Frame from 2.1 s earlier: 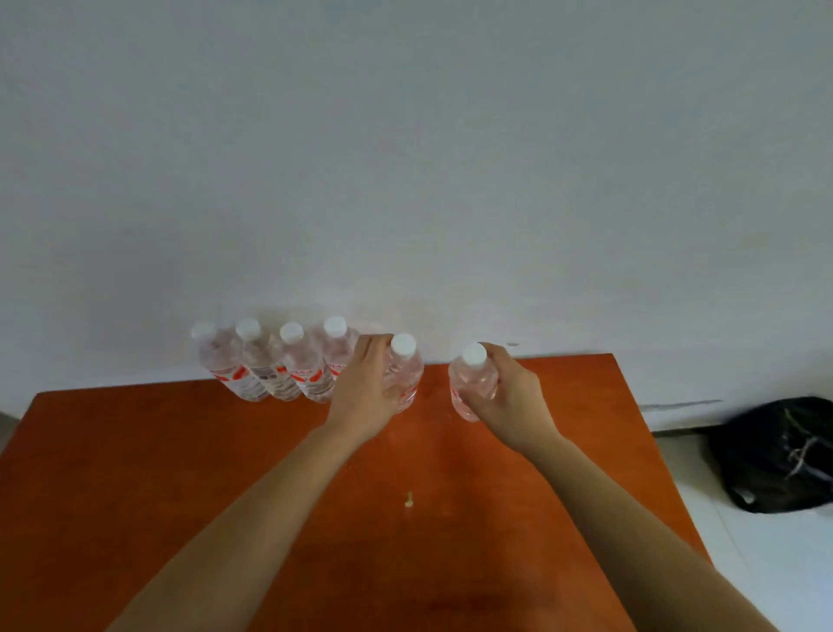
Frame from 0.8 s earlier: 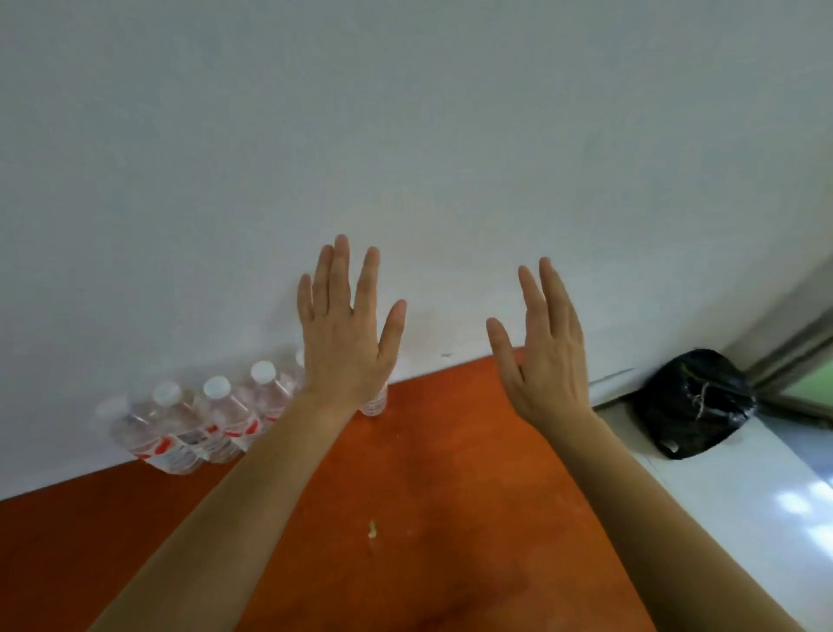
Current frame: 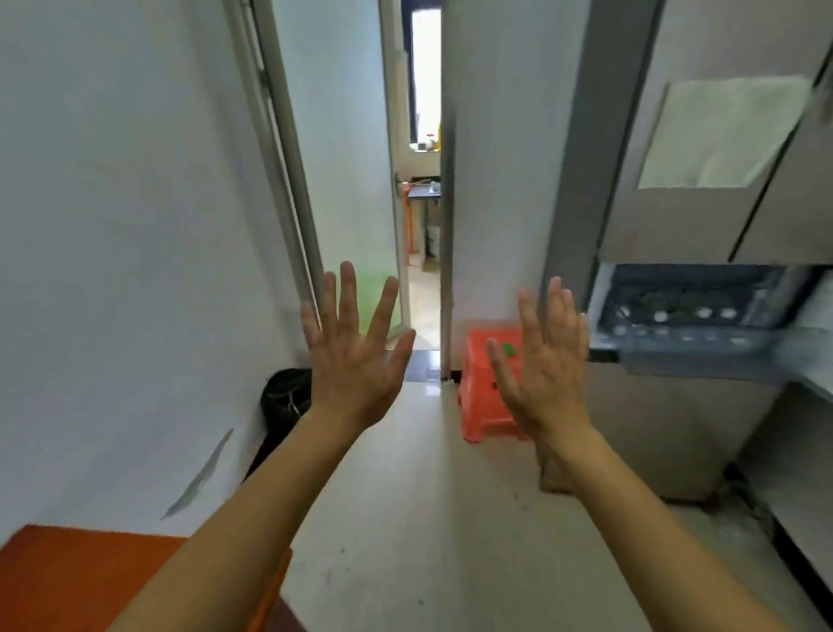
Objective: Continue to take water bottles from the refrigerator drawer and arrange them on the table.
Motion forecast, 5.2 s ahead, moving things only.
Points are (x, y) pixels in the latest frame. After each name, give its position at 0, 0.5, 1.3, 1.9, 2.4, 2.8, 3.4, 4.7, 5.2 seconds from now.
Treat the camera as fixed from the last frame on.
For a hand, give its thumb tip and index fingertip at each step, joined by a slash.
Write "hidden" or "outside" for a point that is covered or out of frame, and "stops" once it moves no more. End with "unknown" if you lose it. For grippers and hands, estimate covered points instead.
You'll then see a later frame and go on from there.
clear water bottle with white cap: hidden hidden hidden hidden (653, 309) (659, 293) (660, 310) (628, 290) (649, 473)
clear water bottle with white cap: hidden hidden hidden hidden (699, 307) (715, 291) (722, 312) (639, 269) (634, 386)
left hand: (408, 331)/(388, 280) (678, 324)/(660, 282) (697, 301)/(683, 287) (675, 312)/(660, 306) (668, 326)/(661, 321) (673, 318)/(662, 309) (672, 309)/(651, 301) (638, 289)/(608, 277) (651, 453)/(608, 462)
right hand: (494, 341)/(528, 289) (751, 352)/(798, 314) (754, 302)/(768, 293) (701, 312)/(694, 301) (693, 321)/(690, 312) (713, 302)/(720, 295) (717, 304)/(728, 300) (639, 268)/(626, 251) (645, 367)/(581, 339)

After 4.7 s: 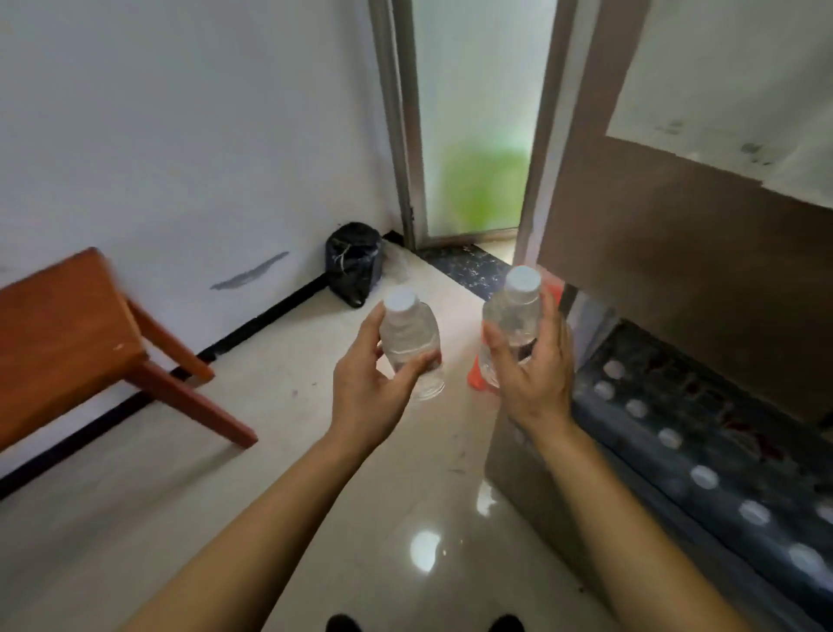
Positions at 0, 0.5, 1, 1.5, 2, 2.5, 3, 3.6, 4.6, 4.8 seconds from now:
clear water bottle with white cap: (411, 343) outside outside outside outside outside outside outside outside outside
clear water bottle with white cap: (510, 326) (99, 402) outside outside outside outside (17, 271) outside outside outside
left hand: (434, 354)/(397, 304) outside outside outside outside outside outside outside outside outside
right hand: (491, 323)/(534, 281) outside/(7, 346) outside outside outside outside outside outside outside outside

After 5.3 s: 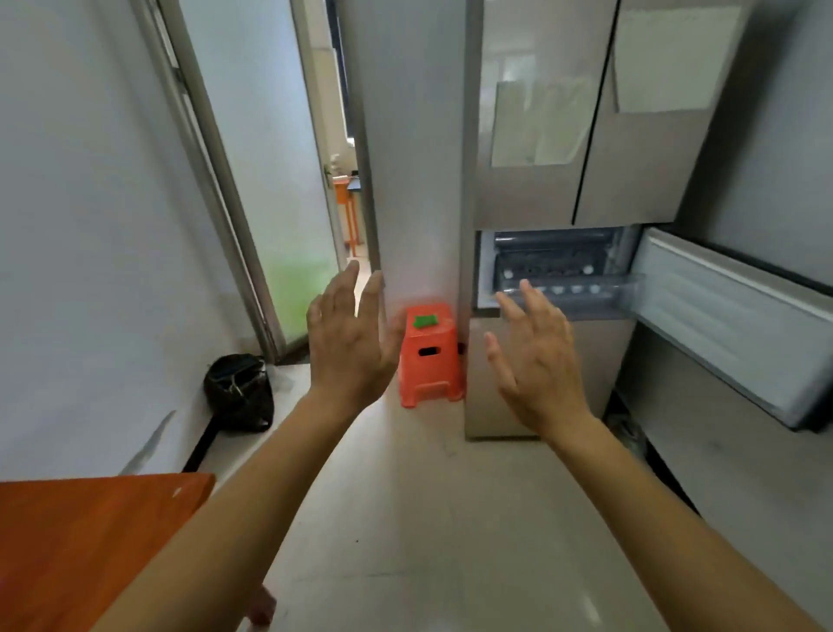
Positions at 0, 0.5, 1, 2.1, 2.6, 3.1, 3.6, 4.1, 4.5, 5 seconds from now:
clear water bottle with white cap: hidden hidden hidden (538, 273) (534, 285) (541, 276) (548, 267) (548, 268) (547, 262) (523, 235)
clear water bottle with white cap: hidden hidden hidden (556, 268) (553, 277) (564, 272) (581, 258) (574, 264) (574, 260) (553, 236)
left hand: (399, 312)/(377, 280) (553, 271)/(535, 244) (575, 248)/(564, 229) (542, 287)/(540, 282) (536, 293)/(541, 289) (542, 286)/(548, 288) (547, 268)/(547, 257) (557, 274)/(544, 257) (554, 269)/(545, 255) (538, 236)/(514, 221)
right hand: (490, 336)/(504, 297) (612, 295)/(627, 264) (631, 253)/(644, 237) (572, 278)/(564, 278) (558, 289)/(548, 288) (570, 287)/(560, 290) (581, 261)/(577, 251) (573, 274)/(571, 259) (571, 269)/(569, 253) (556, 245)/(554, 222)

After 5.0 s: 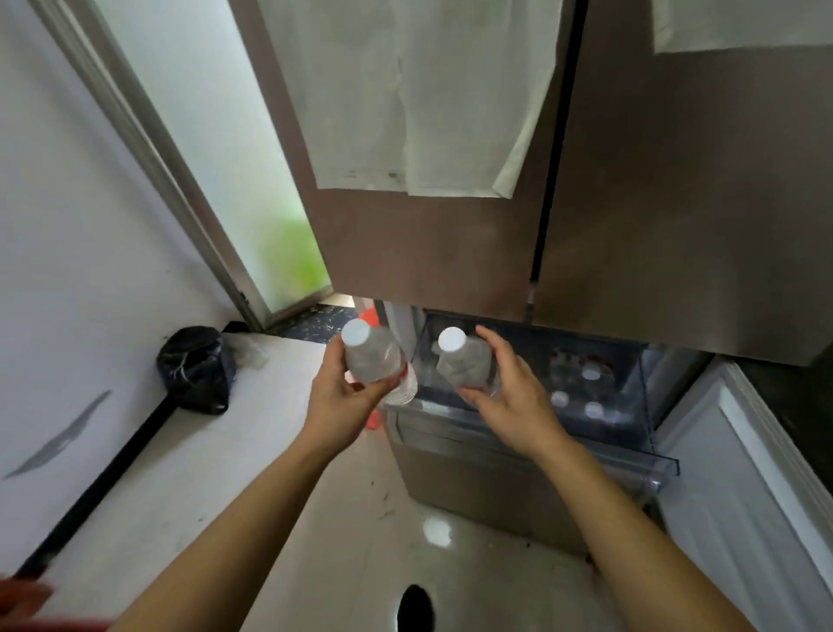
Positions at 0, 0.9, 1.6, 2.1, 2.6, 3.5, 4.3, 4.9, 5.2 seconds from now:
clear water bottle with white cap: (377, 361) outside outside hidden outside outside outside stops
clear water bottle with white cap: (465, 362) outside outside outside outside outside outside stops
left hand: (401, 377)/(365, 328) outside unknown
right hand: (460, 391)/(477, 329) outside outside outside outside outside outside outside outside

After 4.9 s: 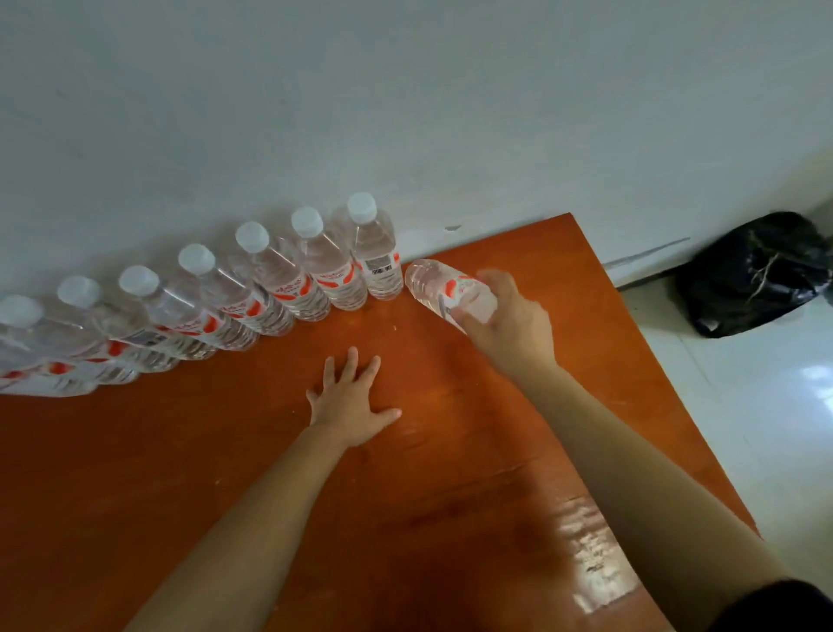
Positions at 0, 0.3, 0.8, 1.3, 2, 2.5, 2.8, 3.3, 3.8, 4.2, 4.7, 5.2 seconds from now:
clear water bottle with white cap: (452, 295) (428, 245) (428, 239) (421, 243) stops
left hand: (403, 410)/(377, 353) (391, 415)/(375, 353) (374, 386)/(361, 352) (464, 392)/(443, 313) unknown
right hand: (456, 304)/(482, 275) (414, 213)/(437, 197) (428, 256)/(454, 184) (643, 453)/(727, 404) unknown

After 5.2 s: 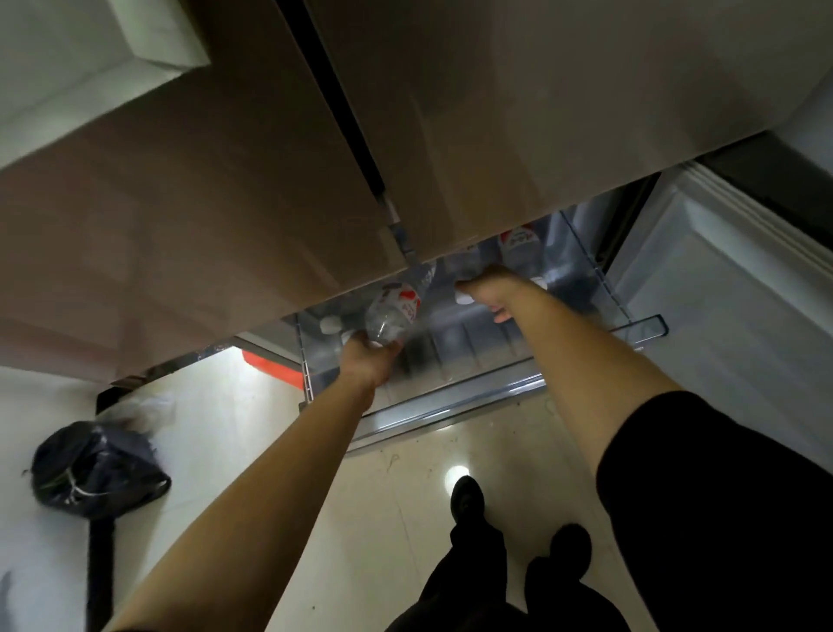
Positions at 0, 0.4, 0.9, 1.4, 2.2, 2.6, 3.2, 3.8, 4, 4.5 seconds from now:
clear water bottle with white cap: (392, 314) (392, 310) (412, 336) (408, 332) outside outside hidden hidden hidden hidden
clear water bottle with white cap: (463, 270) (474, 274) (513, 323) (495, 330) (370, 504) outside hidden hidden hidden hidden
left hand: (400, 337)/(382, 335) (393, 331)/(368, 313) (413, 315)/(397, 303) (428, 347)/(390, 304) outside unknown
right hand: (455, 286)/(470, 291) (468, 312)/(486, 318) (487, 286)/(541, 293) (472, 357)/(512, 264) (327, 563)/(347, 408) unknown

